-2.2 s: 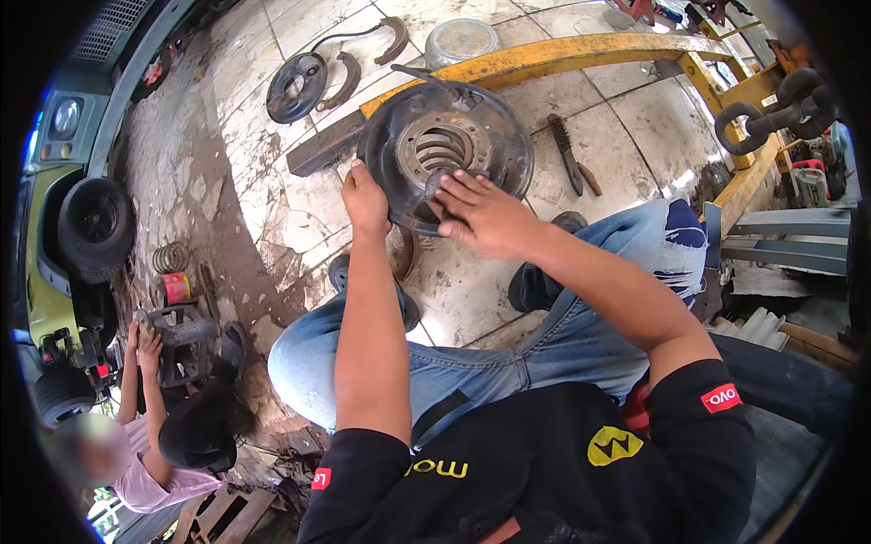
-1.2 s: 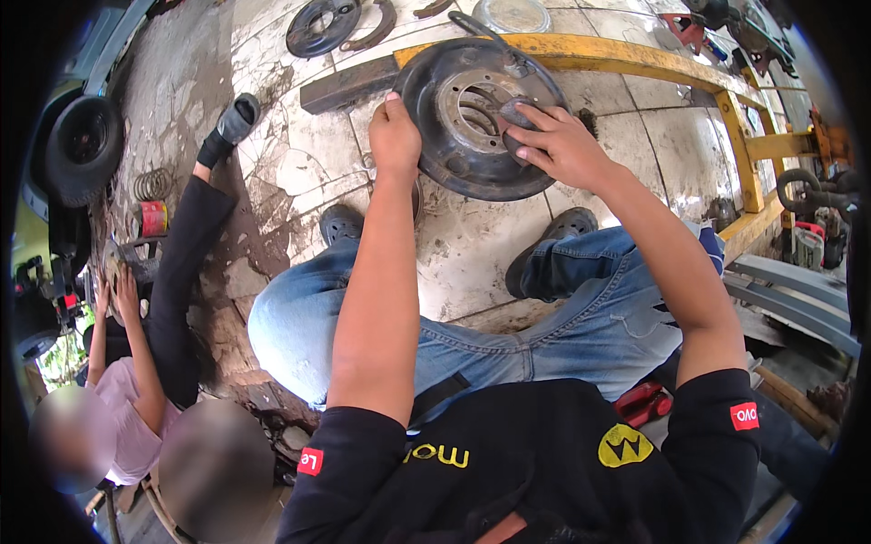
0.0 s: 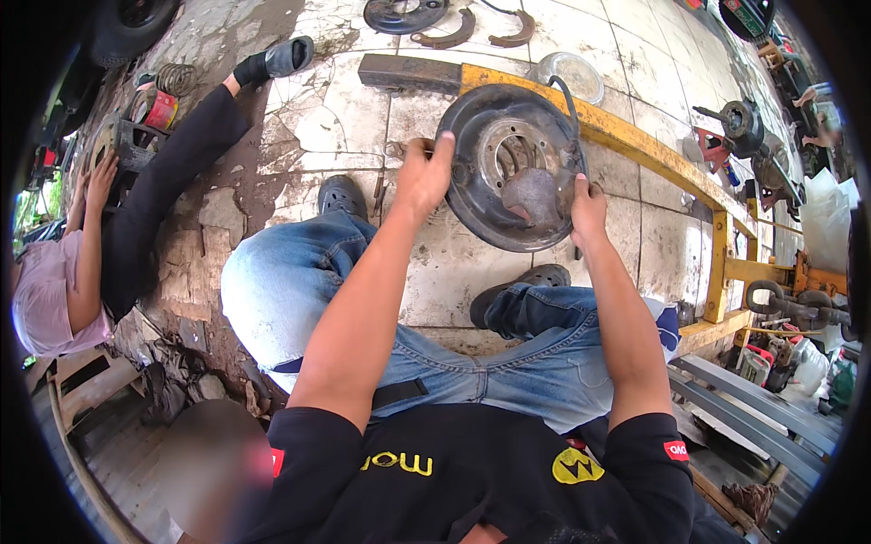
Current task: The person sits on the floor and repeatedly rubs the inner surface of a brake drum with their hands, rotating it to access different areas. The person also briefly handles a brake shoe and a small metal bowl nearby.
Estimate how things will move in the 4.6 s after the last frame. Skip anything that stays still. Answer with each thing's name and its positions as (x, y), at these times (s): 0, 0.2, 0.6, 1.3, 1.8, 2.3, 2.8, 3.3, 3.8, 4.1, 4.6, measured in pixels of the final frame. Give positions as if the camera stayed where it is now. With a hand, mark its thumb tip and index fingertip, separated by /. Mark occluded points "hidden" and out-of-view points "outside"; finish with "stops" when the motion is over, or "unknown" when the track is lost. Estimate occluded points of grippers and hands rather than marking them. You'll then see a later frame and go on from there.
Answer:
grey-brown piece of sandpaper: (532, 196) (532, 196) (532, 196) (532, 196) (532, 196) (532, 196) (487, 162) (423, 130) (459, 95) (460, 102) (462, 117)
left hand: (445, 137)/(430, 145) (449, 127)/(445, 128) (433, 109)/(427, 108) (450, 102)/(443, 101) (439, 99)/(439, 103) (441, 116)/(447, 120) (461, 119)/(459, 115) (453, 115)/(460, 116) (453, 114)/(458, 118) (452, 114)/(454, 118) (445, 114)/(447, 117)
right hand: (581, 175)/(572, 182) (581, 179)/(568, 185) (565, 196)/(551, 202) (569, 196)/(557, 205) (562, 196)/(549, 208) (568, 203)/(577, 219) (515, 185)/(519, 157) (480, 171)/(482, 141) (500, 127)/(503, 108) (494, 131)/(496, 111) (492, 151)/(490, 130)

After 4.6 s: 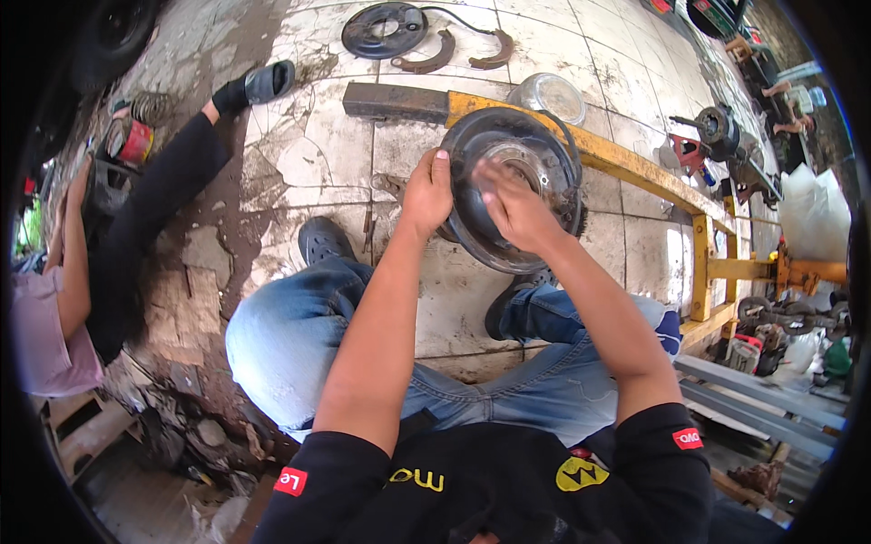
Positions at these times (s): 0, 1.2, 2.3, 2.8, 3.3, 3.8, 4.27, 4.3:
grey-brown piece of sandpaper: (485, 171) (504, 136) (487, 186) (485, 209) (474, 184) (482, 215) stops
right hand: (491, 186)/(486, 163) (491, 153)/(494, 134) (476, 213)/(474, 185) (482, 237)/(484, 202) (470, 204)/(479, 169) (481, 237)/(486, 201) (491, 242)/(493, 209) (492, 242)/(494, 208)

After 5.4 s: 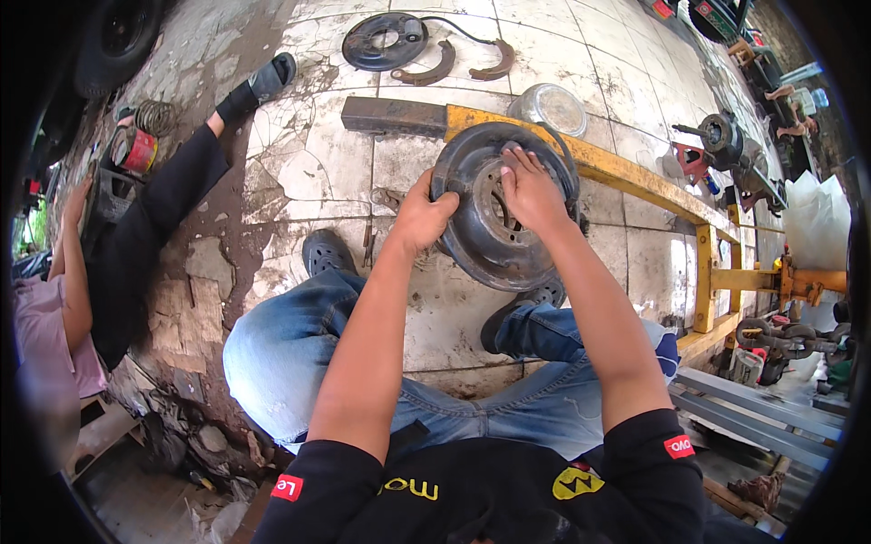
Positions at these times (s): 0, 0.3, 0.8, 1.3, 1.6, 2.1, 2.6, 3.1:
grey-brown piece of sandpaper: (510, 150) (495, 151) (498, 150) (502, 148) (499, 149) (496, 149) (513, 147) (507, 221)
right hand: (497, 173)/(496, 154) (487, 172)/(491, 155) (477, 183)/(480, 162) (500, 163)/(498, 150) (485, 184)/(485, 158) (481, 171)/(493, 146) (506, 161)/(508, 148) (506, 247)/(501, 218)

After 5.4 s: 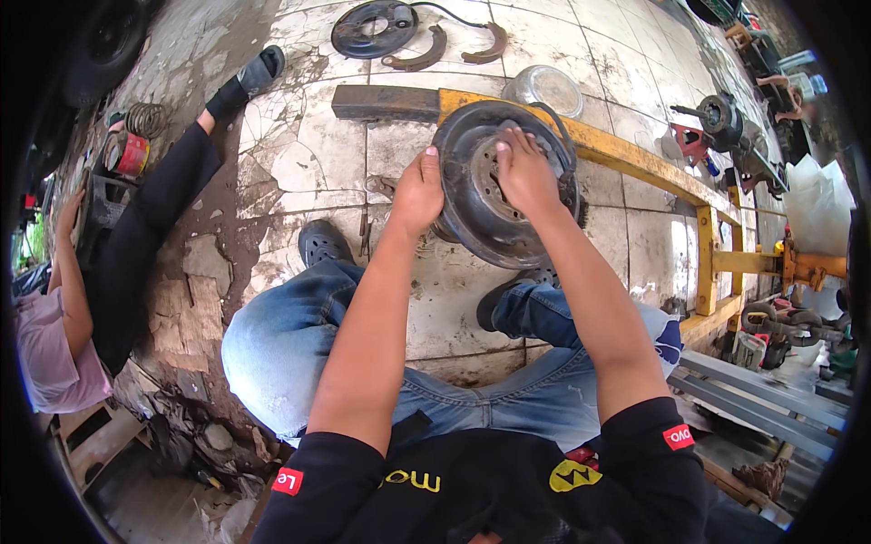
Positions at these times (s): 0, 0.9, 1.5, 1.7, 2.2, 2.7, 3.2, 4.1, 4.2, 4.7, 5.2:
black round brake backing plate with cable: (505, 182) (507, 183) (503, 180) (507, 179) (506, 179) (503, 178) (501, 181) (490, 186) (491, 185) (485, 190) (482, 185)
grey-brown piece of sandpaper: (506, 132) (473, 174) (482, 205) (515, 228) (514, 222) (508, 215) (531, 205) (526, 198) (525, 196) (523, 186) (519, 184)
left hand: (431, 148)/(441, 155) (431, 144)/(435, 153) (430, 143)/(438, 154) (433, 143)/(438, 151) (435, 141)/(441, 151) (428, 142)/(438, 151) (448, 171)/(441, 158) (434, 192)/(425, 177) (439, 189)/(429, 176) (432, 193)/(432, 201) (428, 184)/(420, 164)
right hand: (497, 152)/(497, 136) (463, 206)/(468, 171) (487, 239)/(482, 202) (517, 261)/(513, 221) (513, 253)/(509, 214) (507, 245)/(505, 215) (517, 226)/(519, 201) (507, 226)/(512, 196) (510, 224)/(513, 195) (525, 219)/(510, 192) (524, 217)/(506, 193)

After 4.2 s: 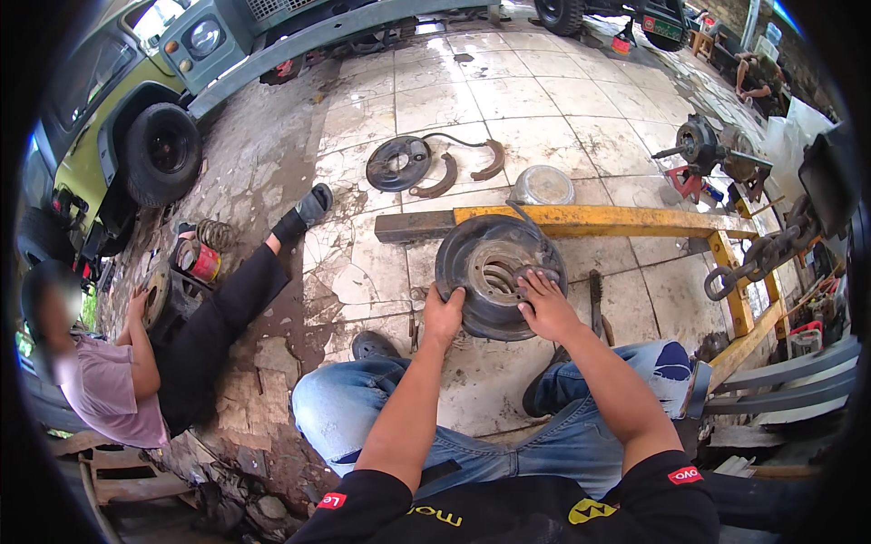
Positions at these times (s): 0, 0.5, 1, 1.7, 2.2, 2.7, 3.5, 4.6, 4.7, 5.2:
grey-brown piece of sandpaper: (531, 279) (529, 272) (524, 271) (530, 275) (494, 254) (480, 257) (486, 255) (477, 265) (486, 255) (487, 256)
left hand: (460, 285)/(454, 278) (456, 289)/(459, 297) (452, 284)/(446, 270) (452, 262)/(448, 263) stops
right hand: (522, 304)/(521, 280) (535, 298)/(520, 279) (534, 296)/(516, 280) (539, 300)/(522, 283) (498, 278)/(489, 258) (471, 271)/(479, 253) (476, 273)/(483, 254) stops

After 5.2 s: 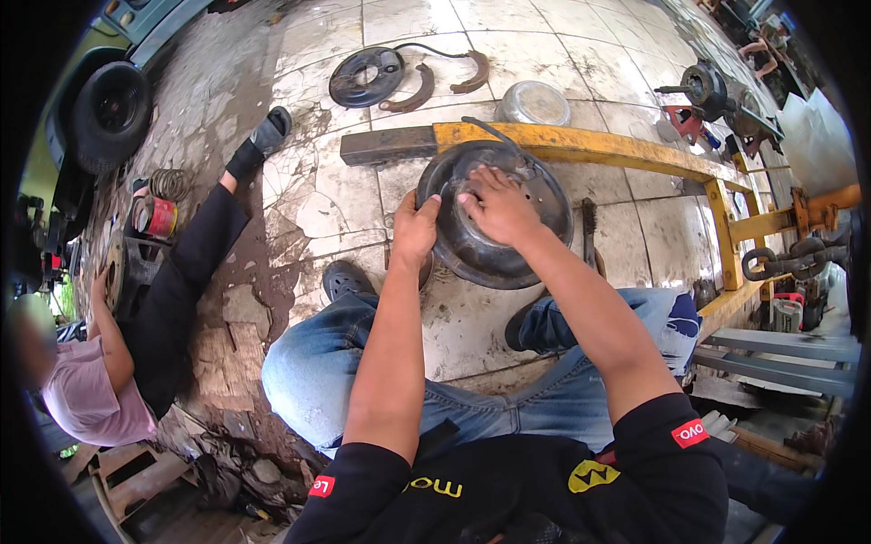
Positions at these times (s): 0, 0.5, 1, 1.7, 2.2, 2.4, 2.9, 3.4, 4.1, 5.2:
grey-brown piece of sandpaper: (475, 180) (496, 177) (495, 177) (487, 175) (494, 173) (501, 171) (503, 171) (497, 173) (487, 178) (543, 207)
right hand: (464, 199)/(473, 174) (479, 191)/(500, 169) (480, 187)/(497, 168) (472, 186)/(488, 168) (479, 185)/(495, 170) (481, 187)/(496, 170) (481, 191)/(497, 172) (480, 188)/(495, 173) (470, 198)/(483, 181) (533, 231)/(534, 204)

